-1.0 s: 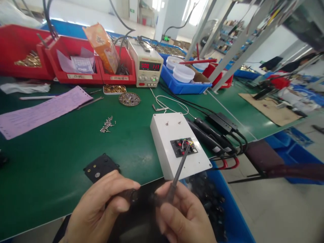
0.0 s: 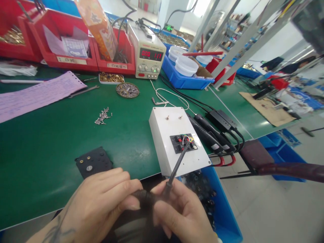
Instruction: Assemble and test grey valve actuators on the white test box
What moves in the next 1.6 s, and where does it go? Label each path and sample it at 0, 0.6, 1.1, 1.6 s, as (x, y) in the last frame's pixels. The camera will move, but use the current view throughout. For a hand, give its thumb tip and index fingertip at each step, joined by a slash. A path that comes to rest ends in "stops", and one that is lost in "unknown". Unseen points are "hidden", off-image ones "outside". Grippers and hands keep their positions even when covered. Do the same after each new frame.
black valve actuator with cable: (94, 164) (97, 164) (106, 162) (113, 160)
black test cable with connector: (171, 178) (168, 177) (173, 178) (179, 180)
left hand: (140, 202)/(141, 192) (146, 198)/(139, 198) unknown
right hand: (151, 200)/(151, 196) (147, 195)/(148, 192) (175, 178)/(170, 179) (166, 109)/(166, 117)

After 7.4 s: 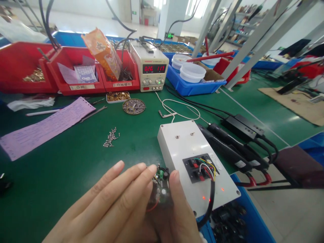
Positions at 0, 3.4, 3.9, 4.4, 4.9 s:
black valve actuator with cable: (160, 189) (145, 215) (145, 221) (146, 220) (146, 214)
left hand: (137, 216)/(154, 189) (101, 227)/(103, 224) (117, 235)/(138, 228) (121, 238)/(150, 223) outside/(158, 236)
right hand: (182, 168)/(140, 167) (162, 177)/(141, 182) (159, 181)/(137, 183) (158, 185)/(136, 184) (162, 177)/(139, 181)

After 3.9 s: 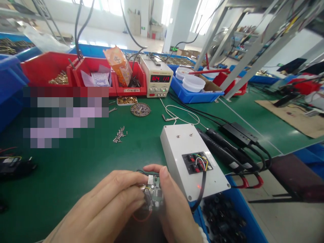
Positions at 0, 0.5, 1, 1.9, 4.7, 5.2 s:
black valve actuator with cable: (151, 194) (151, 194) (151, 189) (153, 193) (145, 184) (144, 185)
black electric screwdriver: (230, 148) (230, 148) (230, 148) (230, 148) hidden (181, 175)
left hand: (130, 202)/(146, 198) (132, 205)/(155, 196) (133, 215)/(161, 204) (122, 66)/(125, 72) (150, 190)/(148, 171) (151, 191)/(146, 172)
right hand: (163, 164)/(143, 169) (163, 166)/(143, 171) (166, 161)/(145, 168) (168, 163)/(150, 171) unknown

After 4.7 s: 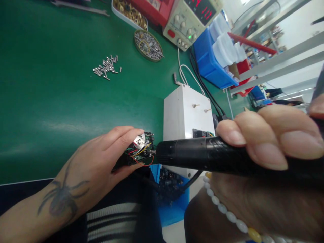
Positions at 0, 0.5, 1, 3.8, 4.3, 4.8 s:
black electric screwdriver: hidden (240, 157) (225, 155) hidden hidden (307, 157)
left hand: (147, 157)/(145, 134) (147, 158)/(141, 134) (141, 155)/(142, 132) (145, 154)/(141, 134) (143, 155)/(140, 135) (140, 150)/(139, 133)

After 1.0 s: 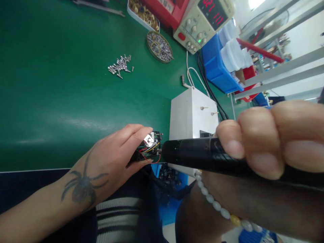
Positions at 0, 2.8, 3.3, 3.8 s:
black electric screwdriver: (235, 157) hidden hidden (318, 165)

